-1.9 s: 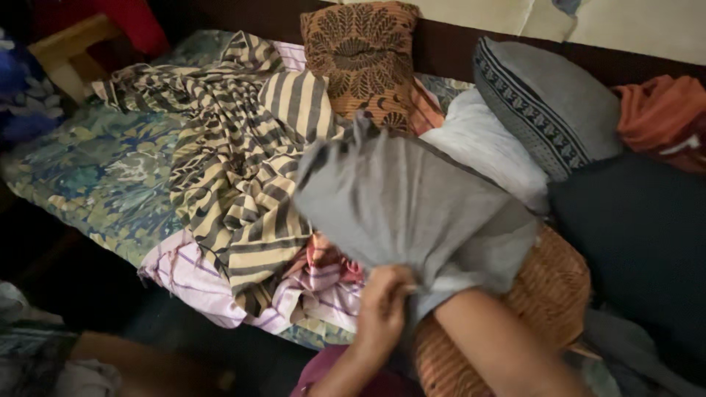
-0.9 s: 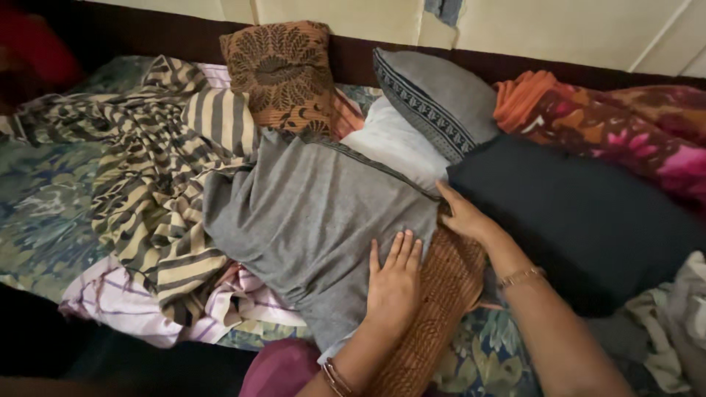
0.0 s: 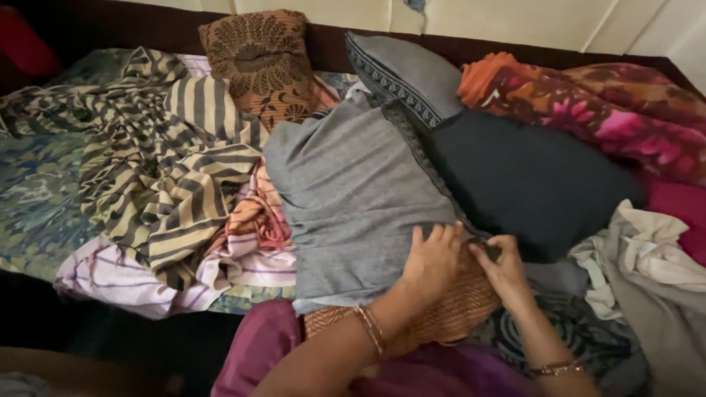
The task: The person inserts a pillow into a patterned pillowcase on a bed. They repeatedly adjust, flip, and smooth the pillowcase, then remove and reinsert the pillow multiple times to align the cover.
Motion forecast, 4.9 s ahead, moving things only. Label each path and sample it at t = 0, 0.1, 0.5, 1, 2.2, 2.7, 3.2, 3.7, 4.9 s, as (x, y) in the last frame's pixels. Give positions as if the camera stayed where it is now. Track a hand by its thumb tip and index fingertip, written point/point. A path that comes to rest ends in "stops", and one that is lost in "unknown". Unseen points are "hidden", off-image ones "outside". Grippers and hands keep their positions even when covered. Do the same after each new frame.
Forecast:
grey pillowcase with black swirl pattern: (359, 204) (360, 202) (357, 198) (357, 199) (349, 212) (349, 210) (370, 138) (387, 198) (394, 238)
orange-brown leaf-patterned pillow: (414, 314) (423, 314) (422, 309) (432, 295) (382, 330) (380, 328) (465, 268) (378, 312) (420, 363)
left hand: (456, 264)/(459, 222) (449, 251)/(454, 226) (468, 227)/(462, 230) (475, 213)/(469, 217) (335, 312)/(309, 265) (317, 262)/(302, 255) (391, 253)/(395, 254) (277, 276)/(270, 257) (334, 356)/(346, 344)
right hand: (474, 249)/(488, 247) (474, 253)/(484, 255) (432, 251)/(432, 234) (430, 225)/(427, 210) (434, 241)/(428, 221) (449, 229)/(445, 211) (407, 183)/(371, 155) (402, 294)/(413, 266) (433, 359)/(428, 330)

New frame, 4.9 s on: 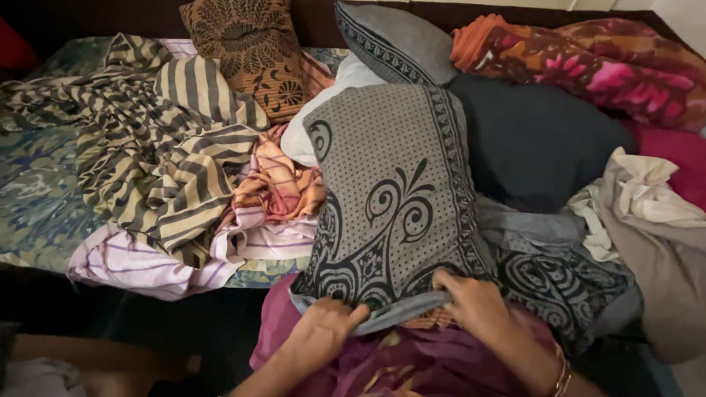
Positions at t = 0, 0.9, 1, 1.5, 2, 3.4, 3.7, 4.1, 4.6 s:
grey pillowcase with black swirl pattern: (395, 204) (396, 219) (400, 224) (410, 224) (405, 229) (393, 225) (400, 224) (391, 236) (390, 226)
left hand: (345, 320)/(356, 308) (358, 337)/(372, 328) (354, 331)/(368, 322) (391, 231)/(383, 192) (424, 217)/(420, 201) (318, 216)/(320, 215) (318, 236)/(323, 232) (319, 244)/(316, 243) (355, 183)/(338, 164)
right hand: (439, 317)/(433, 290) (446, 350)/(442, 334) (445, 374)/(438, 354) (439, 214)/(447, 196) (459, 239)/(459, 241) (464, 228)/(476, 241) (477, 233)/(480, 241) (474, 247)/(473, 248) (377, 179)/(398, 155)

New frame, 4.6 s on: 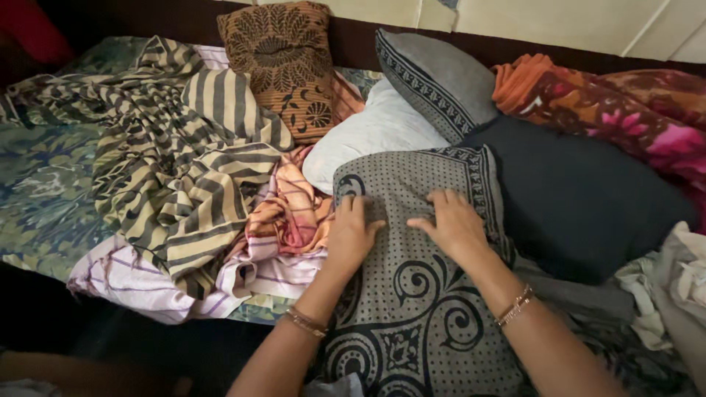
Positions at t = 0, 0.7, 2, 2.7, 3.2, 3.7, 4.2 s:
grey pillowcase with black swirl pattern: (417, 276) (419, 272) (419, 253) (419, 270) (428, 270) (440, 247) (504, 91)
left hand: (382, 223)/(367, 202) (387, 239)/(386, 230) (374, 249)/(358, 244) (333, 190)/(340, 195) (339, 181)/(342, 192) (366, 120)/(358, 118) (278, 35)/(299, 33)
right hand: (408, 223)/(432, 200) (434, 246)/(434, 242) (338, 195)/(336, 170) (384, 162)/(382, 142) (488, 180)/(500, 181) (528, 182)/(517, 191) (570, 152)/outside

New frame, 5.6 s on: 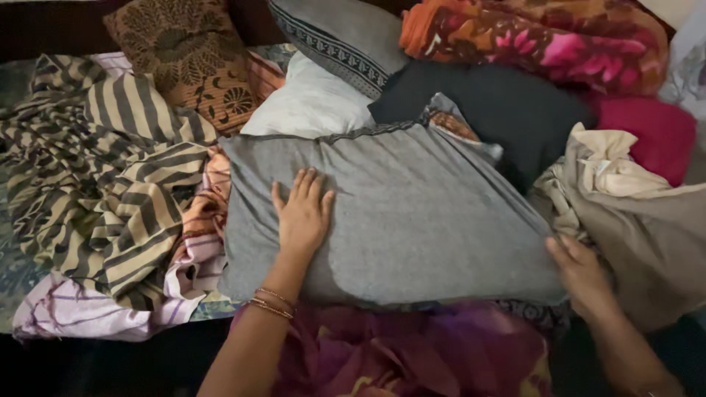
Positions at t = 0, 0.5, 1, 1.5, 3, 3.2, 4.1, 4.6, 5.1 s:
grey pillowcase with black swirl pattern: (386, 218) (383, 216) (386, 212) (381, 197) (392, 221) (378, 221) (389, 214) (384, 225) (330, 118)
orange-brown leaf-patterned pillow: (452, 125) (449, 119) (445, 112) hidden hidden hidden hidden hidden hidden
left hand: (328, 192)/(318, 175) (326, 193)/(318, 178) (327, 191)/(318, 175) (318, 183)/(313, 169) (209, 258)/(205, 266) (219, 253)/(213, 257) (240, 172)/(239, 182) (256, 168)/(249, 164) (117, 168)/(107, 155)
right hand: (552, 236)/(553, 246) (454, 135)/(476, 133) (454, 137)/(469, 131) (471, 71)/(484, 79) (578, 244)/(570, 249) (566, 240)/(562, 243) (474, 93)/(487, 98) (459, 149)/(481, 130) (600, 206)/(592, 178)

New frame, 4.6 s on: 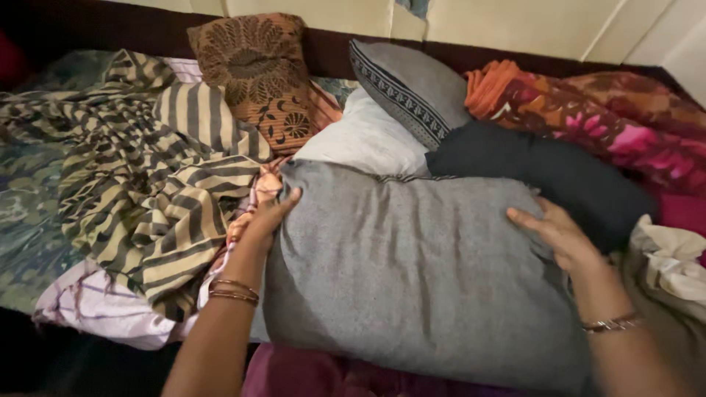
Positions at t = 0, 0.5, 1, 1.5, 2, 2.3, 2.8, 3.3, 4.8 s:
grey pillowcase with black swirl pattern: (419, 270) (411, 166) (406, 287) (395, 277) (391, 275) (391, 278) (410, 260) (402, 268) (408, 288)
left hand: (300, 191)/(291, 184) (189, 178)/(182, 164) (264, 252)/(261, 238) (353, 251)/(346, 224) (348, 244)/(343, 220) (348, 244)/(343, 220) (348, 240)/(340, 216) (346, 239)/(340, 219) (422, 250)/(416, 215)
right hand: (509, 209)/(529, 191) (670, 300)/(665, 270) (567, 282)/(570, 277) (528, 244)/(539, 251) (542, 225)/(551, 230) (574, 216)/(568, 223) (573, 133)/(582, 135) (577, 258)/(567, 265) (376, 238)/(389, 210)

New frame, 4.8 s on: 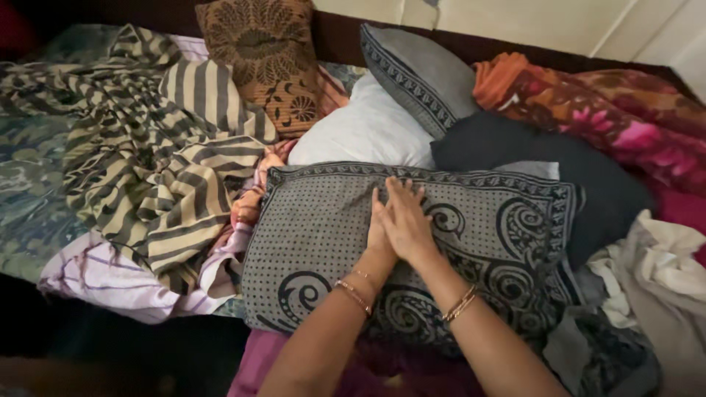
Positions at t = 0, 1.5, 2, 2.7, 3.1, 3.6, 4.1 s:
left hand: (425, 220)/(421, 186) (436, 245)/(419, 206) (345, 190)/(326, 167) (342, 191)/(322, 168) (341, 190)/(322, 167) (342, 189)/(326, 165) (409, 215)/(407, 184)
right hand: (382, 204)/(396, 179) (460, 192)/(471, 175) (457, 189)/(468, 173) (426, 190)/(447, 165) (441, 192)/(459, 162) (432, 187)/(458, 162) (472, 194)/(500, 170)

